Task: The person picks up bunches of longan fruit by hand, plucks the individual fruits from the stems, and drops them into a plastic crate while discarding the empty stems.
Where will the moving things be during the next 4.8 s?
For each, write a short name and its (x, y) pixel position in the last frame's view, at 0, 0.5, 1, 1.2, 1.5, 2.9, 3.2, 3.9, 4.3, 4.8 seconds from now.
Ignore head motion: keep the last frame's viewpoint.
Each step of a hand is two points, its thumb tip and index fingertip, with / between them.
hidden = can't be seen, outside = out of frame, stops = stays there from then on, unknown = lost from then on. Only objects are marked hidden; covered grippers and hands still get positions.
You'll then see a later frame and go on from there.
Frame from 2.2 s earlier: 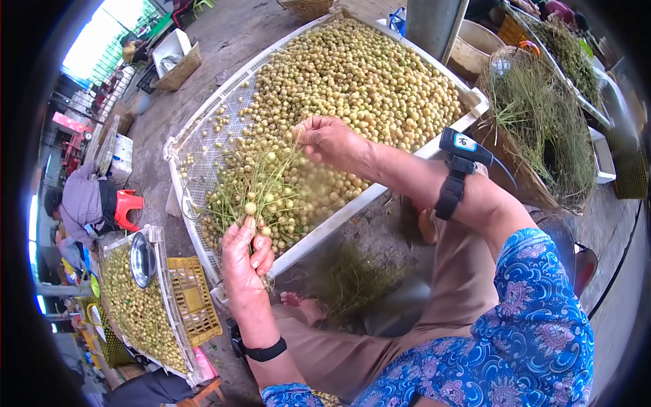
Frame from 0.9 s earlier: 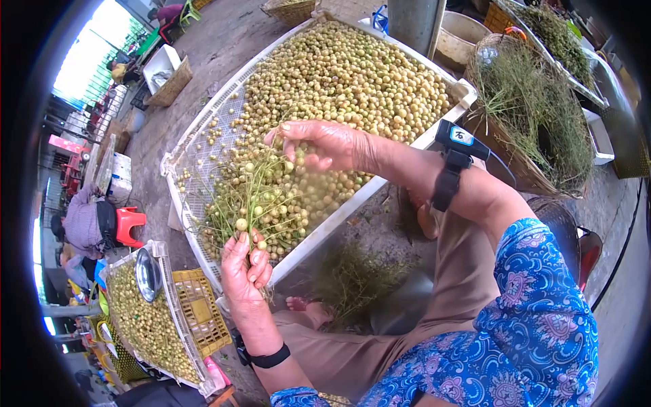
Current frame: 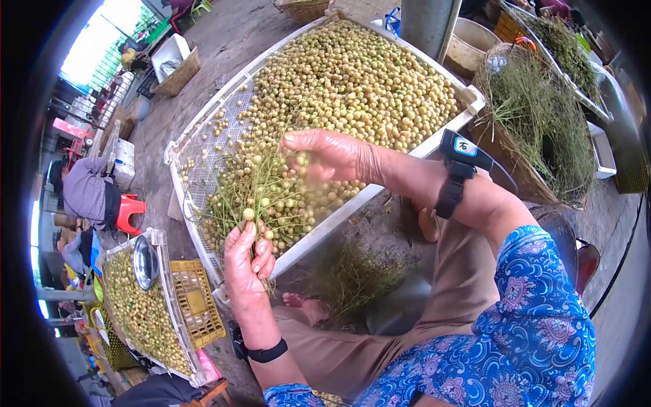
bunch of longan fruit on green stems: (258, 199) (263, 194) (260, 202) (264, 196) (242, 191) (275, 163) (268, 169) (284, 149) (283, 175) (262, 197)
left hand: (248, 224)/(259, 225) (250, 217)/(262, 222) (251, 216)/(261, 220) (253, 212)/(261, 218) (224, 208)/(234, 213) (276, 172)/(284, 173) (267, 178)/(275, 180) (269, 172)/(248, 152) (271, 143)/(280, 129) (243, 166)/(258, 158)
right hand: (286, 140)/(288, 153) (299, 123)/(306, 124) (296, 144)/(297, 148) (300, 139)/(300, 140) (314, 134)/(305, 126) (302, 176)/(297, 169) (320, 162)/(306, 133) (302, 157)/(283, 138) (297, 169)/(283, 162) (293, 173)/(277, 159)

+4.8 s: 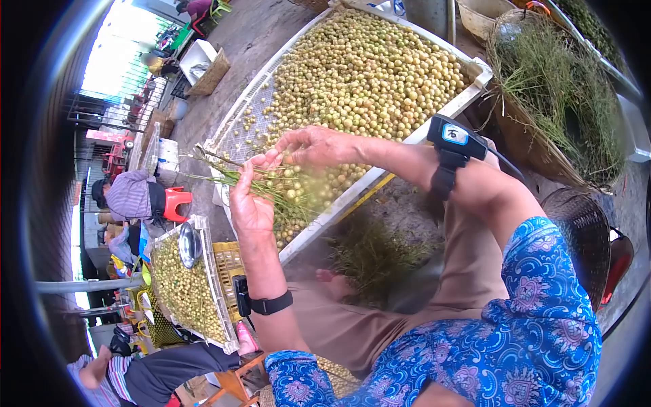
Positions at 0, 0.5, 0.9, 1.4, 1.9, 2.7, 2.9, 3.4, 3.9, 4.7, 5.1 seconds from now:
bunch of longan fruit on green stems: (262, 185) (262, 188) (254, 187) (266, 181) (265, 176) (267, 174) (269, 170) (255, 181) (264, 173) (271, 180) (264, 176)
left hand: (246, 163)/(257, 155) (230, 172)/(247, 169) (218, 169)/(235, 163) (236, 161)/(250, 160) (241, 157)/(258, 156) (249, 158)/(261, 159) (255, 155)/(268, 155) (236, 173)/(245, 172) (244, 157)/(257, 153) (250, 162)/(257, 162) (244, 159)/(246, 158)
right hand: (286, 164)/(277, 153) (296, 122)/(299, 124) (289, 136)/(287, 135) (300, 129)/(314, 132) (300, 164)/(288, 144) (294, 154)/(294, 154) (299, 133)/(305, 135) (296, 131)/(295, 129) (303, 158)/(303, 155) (291, 165)/(290, 156) (303, 167)/(296, 180)

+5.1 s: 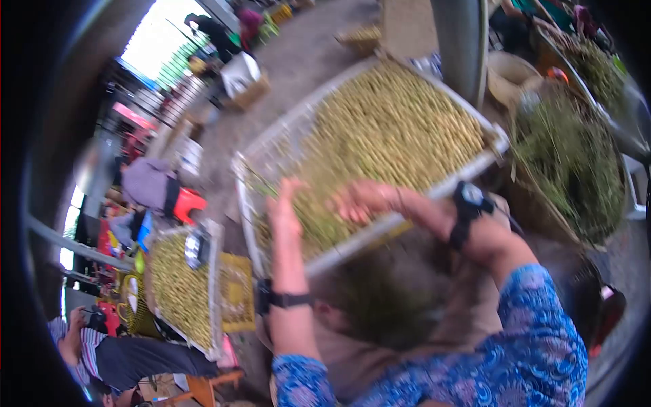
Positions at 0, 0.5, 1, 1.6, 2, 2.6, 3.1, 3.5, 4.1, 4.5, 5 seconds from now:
bunch of longan fruit on green stems: (301, 199) (304, 203) (302, 207) (308, 207) (293, 207) (294, 208) (287, 208) (303, 203) (301, 207) (310, 200) (312, 203)
left hand: (289, 179)/(287, 179) (282, 177)/(291, 179) (273, 181)/(284, 184) (287, 177)/(296, 180) (263, 182)/(274, 184) (264, 185)/(275, 186) (255, 188)/(266, 187) (280, 179)/(291, 181) (277, 182)/(283, 183) (290, 173)/(299, 173) (287, 174)/(295, 175)
right hand: (339, 199)/(330, 209) (332, 190)/(340, 204) (340, 175)/(338, 182) (352, 180)/(349, 173) (341, 175)/(339, 179) (346, 188)/(344, 176) (353, 204)/(353, 209) (328, 190)/(326, 194) (342, 164)/(344, 157) (339, 190)/(344, 183) (354, 184)/(352, 180)

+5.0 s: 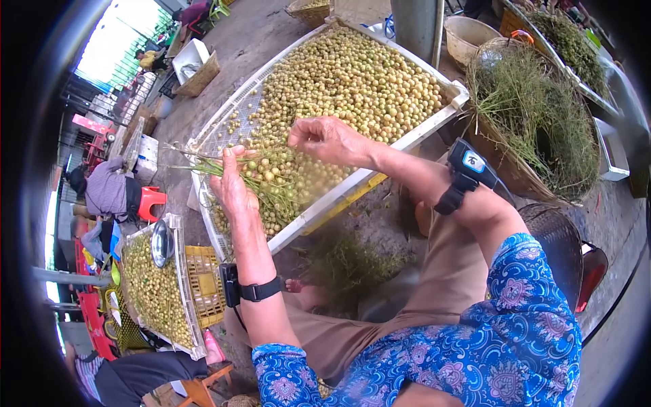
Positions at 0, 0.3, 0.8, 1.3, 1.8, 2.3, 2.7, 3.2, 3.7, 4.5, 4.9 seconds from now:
bunch of longan fruit on green stems: (256, 175) (263, 179) (290, 204) (254, 196) (241, 207) (233, 207) (236, 203) (232, 201) (231, 206) (240, 202) (233, 205)
left hand: (226, 148)/(236, 148) (233, 150)/(244, 151) (267, 174)/(281, 177) (229, 177)/(237, 177) (211, 193)/(219, 190) (197, 202)/(205, 195) (201, 197)/(210, 191) (200, 200)/(207, 194) (200, 201)/(209, 194) (204, 197)/(213, 192) (197, 201)/(207, 193)
right hand: (298, 148)/(296, 143) (295, 170)/(296, 155) (331, 183)/(336, 173) (516, 202)/(526, 190) (280, 225)/(282, 210) (298, 162)/(303, 165) (292, 168)/(298, 172) (284, 155)/(291, 152) (254, 209)/(259, 201) (284, 203)/(287, 207) (357, 204)/(351, 200)

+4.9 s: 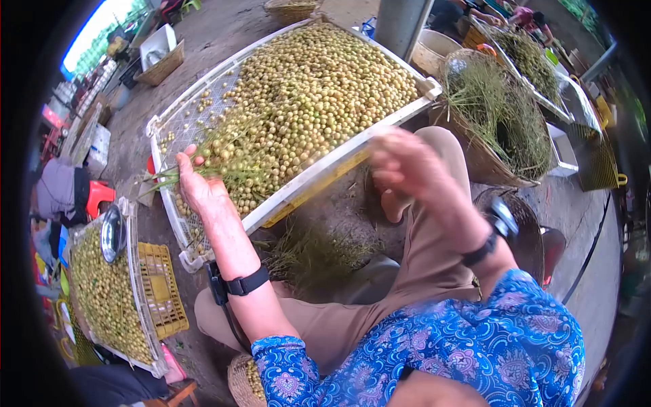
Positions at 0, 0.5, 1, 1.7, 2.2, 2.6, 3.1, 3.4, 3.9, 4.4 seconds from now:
left hand: (177, 154)/(190, 147) (185, 153)/(197, 145) (182, 153)/(196, 146) (185, 150)/(200, 147) (186, 149)/(201, 146) (183, 153)/(198, 149) (194, 146)/(209, 144) (194, 146)/(209, 144) (191, 148)/(204, 147) (191, 145)/(199, 144)
right hand: (389, 139)/(378, 140) (469, 163)/(463, 152) (277, 171)/(277, 189) (285, 154)/(284, 177) (281, 173)/(283, 180) (299, 148)/(297, 156) (279, 155)/(273, 163) (277, 160)/(275, 164) (279, 169)/(284, 169) (298, 157)/(295, 170)

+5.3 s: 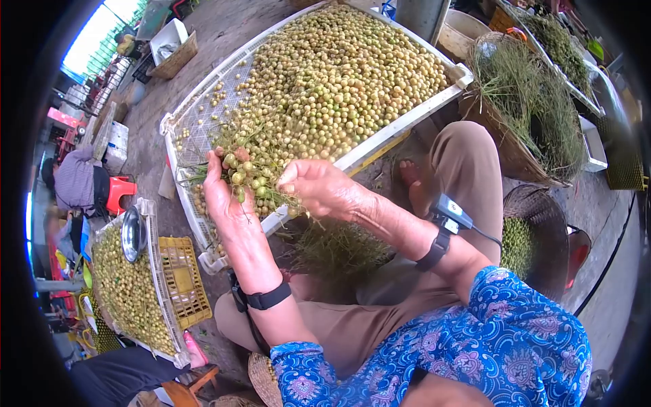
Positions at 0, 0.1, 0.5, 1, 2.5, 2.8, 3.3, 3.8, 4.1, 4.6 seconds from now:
bunch of longan fruit on green stems: (245, 175) (244, 174) (244, 173) (230, 177) (212, 183) (217, 193) (222, 183) (230, 177) (232, 179) (217, 182)
left hand: (211, 150)/(220, 151) (209, 151)/(218, 151) (204, 155)/(219, 151) (194, 164)/(203, 161) (173, 184)/(188, 175) (171, 180)/(191, 170) (178, 178)/(195, 171) (193, 163)/(213, 160) (193, 167)/(211, 163) (182, 174)/(195, 168)
right hand: (287, 183)/(286, 188) (285, 181)/(283, 184) (282, 186)/(279, 186) (316, 158)/(308, 166) (285, 201)/(270, 204) (257, 210)/(256, 194) (271, 175)/(269, 173) (266, 184)/(272, 193) (276, 171)/(282, 171) (257, 95)/(251, 83)

